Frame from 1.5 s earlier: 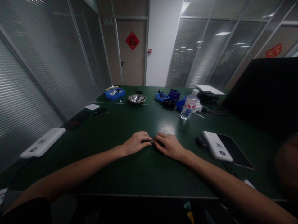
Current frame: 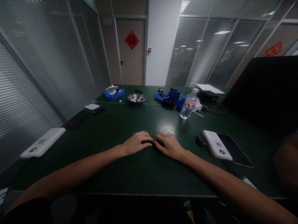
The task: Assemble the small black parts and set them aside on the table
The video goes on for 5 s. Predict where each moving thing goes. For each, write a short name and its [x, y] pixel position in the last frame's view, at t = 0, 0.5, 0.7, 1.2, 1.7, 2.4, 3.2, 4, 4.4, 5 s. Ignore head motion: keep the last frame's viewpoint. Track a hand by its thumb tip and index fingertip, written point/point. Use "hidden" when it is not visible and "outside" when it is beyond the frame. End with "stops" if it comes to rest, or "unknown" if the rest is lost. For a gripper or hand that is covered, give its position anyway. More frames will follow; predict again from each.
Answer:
small black plastic part: [150, 142] [150, 142] [150, 142] [150, 142] [145, 139] [105, 121] hidden hidden hidden hidden
left hand: [152, 145]/[156, 142] [149, 138]/[153, 137] [148, 137]/[152, 136] [144, 140]/[148, 133] [146, 140]/[149, 137] [108, 123]/[111, 120] [98, 122]/[100, 121] stops
right hand: [155, 143]/[154, 143] [156, 141]/[156, 141] [157, 140]/[157, 140] [160, 136]/[160, 137] stops

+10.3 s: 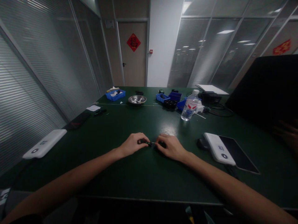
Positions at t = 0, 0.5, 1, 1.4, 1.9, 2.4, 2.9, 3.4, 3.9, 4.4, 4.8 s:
small black plastic part: [149, 144] [149, 145] [148, 145] [148, 145] [148, 145] [148, 146] [147, 144] [146, 145] [145, 144] [117, 126] [96, 121]
left hand: [149, 146]/[151, 144] [148, 146]/[150, 144] [148, 146]/[150, 145] [147, 146]/[150, 145] [146, 145]/[149, 144] [147, 145]/[150, 145] [148, 149]/[153, 144] [149, 148]/[152, 143] [149, 148]/[150, 145] [118, 129]/[122, 125] [98, 123]/[100, 121]

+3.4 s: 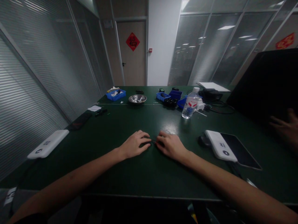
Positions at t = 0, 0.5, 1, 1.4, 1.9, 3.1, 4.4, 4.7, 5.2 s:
thin metal-tipped tool: [155, 142] [155, 141] [155, 140] [155, 141] [155, 140] [156, 140] [171, 121] stops
small black plastic part: [147, 143] [146, 142] [118, 125] [97, 121] hidden hidden hidden hidden hidden
small black plastic part: hidden hidden hidden hidden hidden hidden [169, 133] [170, 135] [160, 140]
left hand: [150, 146]/[153, 141] [150, 146]/[151, 143] [119, 128]/[123, 124] [100, 123]/[101, 121] [98, 122]/[100, 121] [98, 122]/[98, 123] [168, 141]/[172, 132] [170, 136]/[172, 130] [158, 139]/[161, 139]
right hand: [158, 144]/[158, 143] [158, 143]/[158, 143] [158, 142]/[159, 143] [158, 142]/[158, 143] [158, 142]/[159, 143] [158, 143]/[158, 143] [172, 122]/[172, 126] stops

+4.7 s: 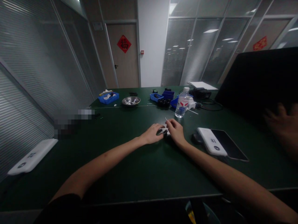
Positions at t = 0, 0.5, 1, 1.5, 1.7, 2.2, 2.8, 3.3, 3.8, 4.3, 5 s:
thin metal-tipped tool: [167, 120] [166, 120] [165, 121] [164, 121] [164, 121] [148, 144] [148, 145] [148, 144] [147, 146] hidden hidden
small black plastic part: [164, 135] [155, 141] [145, 142] [144, 141] [145, 141] [140, 144] [142, 145] stops
left hand: [164, 136]/[166, 130] [152, 140]/[155, 140] [145, 145]/[150, 142] [145, 143]/[149, 140] [145, 143]/[147, 140] [141, 147]/[144, 145] [143, 148]/[146, 145] [143, 148]/[147, 145] [143, 149]/[147, 146] [145, 150]/[149, 148] [146, 150]/[149, 145]
right hand: [167, 121]/[166, 126] [167, 121]/[166, 125] [165, 122]/[165, 126] [165, 122]/[165, 127] [165, 123]/[165, 127] [153, 146]/[150, 145] [152, 147]/[150, 145] [151, 147]/[150, 146] [150, 149]/[149, 147] [150, 150]/[149, 148] [149, 147]/[149, 146]

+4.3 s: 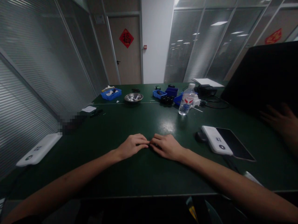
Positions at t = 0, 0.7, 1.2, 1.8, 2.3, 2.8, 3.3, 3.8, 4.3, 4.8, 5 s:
small black plastic part: [147, 143] [145, 143] [145, 143] [102, 126] [91, 124] hidden hidden hidden hidden hidden hidden
left hand: [148, 147]/[152, 145] [149, 147]/[152, 142] [148, 146]/[151, 143] [107, 127]/[107, 124] [93, 124]/[93, 122] [92, 125]/[94, 123] [91, 124]/[93, 123] stops
right hand: [153, 147]/[152, 145] [152, 143]/[152, 142] [153, 144]/[153, 143] stops

